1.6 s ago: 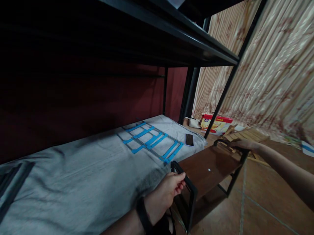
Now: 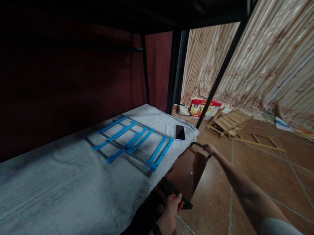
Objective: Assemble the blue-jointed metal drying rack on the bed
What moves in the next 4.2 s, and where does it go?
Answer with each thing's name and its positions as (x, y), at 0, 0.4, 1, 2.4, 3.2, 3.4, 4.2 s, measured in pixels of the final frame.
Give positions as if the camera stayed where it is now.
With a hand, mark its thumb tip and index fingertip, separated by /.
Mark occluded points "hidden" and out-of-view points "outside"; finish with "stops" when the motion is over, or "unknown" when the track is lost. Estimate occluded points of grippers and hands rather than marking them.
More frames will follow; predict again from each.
left hand: (185, 192)/(181, 200) (185, 192)/(184, 201) (184, 196)/(181, 198) (171, 199)/(169, 197) (170, 202)/(167, 201) (159, 216)/(159, 216) outside
right hand: (203, 148)/(202, 151) (203, 150)/(201, 149) (203, 151)/(204, 145) (205, 151)/(207, 144) (210, 147)/(211, 142) (204, 146)/(204, 140) (142, 165)/(143, 161)

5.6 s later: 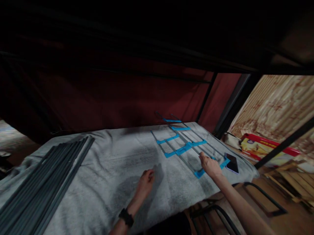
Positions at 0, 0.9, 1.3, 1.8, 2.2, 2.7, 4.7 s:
metal ladder frame with blue crossbars: (190, 140) (194, 139) (196, 138) (187, 146) (186, 150) (185, 154) (185, 155)
metal ladder frame with blue crossbars: (180, 151) (182, 149) (177, 150) (151, 166) (148, 171) (149, 173) (148, 182)
left hand: (152, 177)/(154, 173) (175, 153)/(178, 151) (168, 152)/(172, 150) (128, 169)/(139, 167) (123, 181)/(135, 177) (126, 182)/(136, 175) (119, 164)/(118, 161)
right hand: (201, 158)/(201, 158) (207, 160)/(207, 160) (207, 157)/(206, 156) (194, 167)/(191, 164) (190, 175)/(188, 172) (187, 178)/(187, 174) (178, 185)/(176, 180)

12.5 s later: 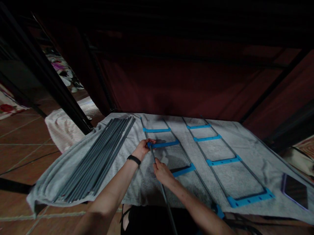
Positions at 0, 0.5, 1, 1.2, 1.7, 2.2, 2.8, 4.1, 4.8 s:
metal ladder frame with blue crossbars: (176, 167) (176, 166) (177, 165) (177, 165) (176, 164) (177, 166) (181, 176) (178, 189) (188, 207)
left hand: (149, 140)/(150, 139) (150, 137)/(151, 137) (150, 138)/(151, 137) (150, 138)/(151, 138) (150, 136)/(150, 136) (146, 130)/(150, 138) (145, 127)/(153, 137) (180, 120)/(181, 139) (190, 131)/(188, 151)
right hand: (154, 166)/(151, 163) (156, 164)/(153, 160) (157, 163)/(155, 160) (157, 163)/(155, 160) (159, 161)/(156, 159) (160, 159)/(158, 164) unknown

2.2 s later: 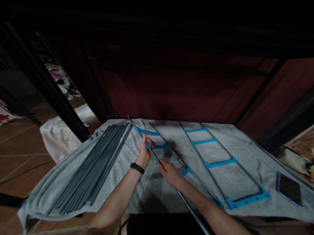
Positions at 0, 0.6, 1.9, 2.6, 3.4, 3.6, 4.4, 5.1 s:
metal ladder frame with blue crossbars: (175, 170) (178, 179) (175, 190) (183, 205) (176, 169) (164, 170) (158, 181) (164, 186)
left hand: (144, 135)/(148, 143) (143, 132)/(150, 142) (174, 125)/(176, 142) (183, 135)/(182, 153) (144, 160)/(148, 157) (139, 157)/(141, 157) (145, 154)/(143, 159) (154, 156)/(150, 169)

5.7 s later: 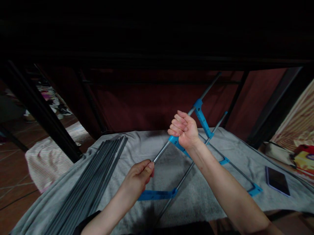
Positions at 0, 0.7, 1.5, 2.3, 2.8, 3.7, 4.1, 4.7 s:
metal ladder frame with blue crossbars: (161, 184) (162, 180) (158, 185) (163, 170) (173, 170) (180, 183) (185, 196) (177, 195)
left hand: (156, 161)/(151, 175) (145, 184)/(146, 184) (145, 189)/(143, 200) (140, 162)/(141, 168) (151, 176)/(155, 187) (163, 132)/(167, 145) (170, 144)/(170, 155) (163, 145)/(161, 155)
right hand: (177, 112)/(187, 124) (181, 114)/(188, 124) (176, 119)/(186, 130) (184, 123)/(182, 121) (188, 153)/(186, 156) (183, 152)/(184, 159) (187, 162)/(188, 170) (191, 164)/(188, 162)

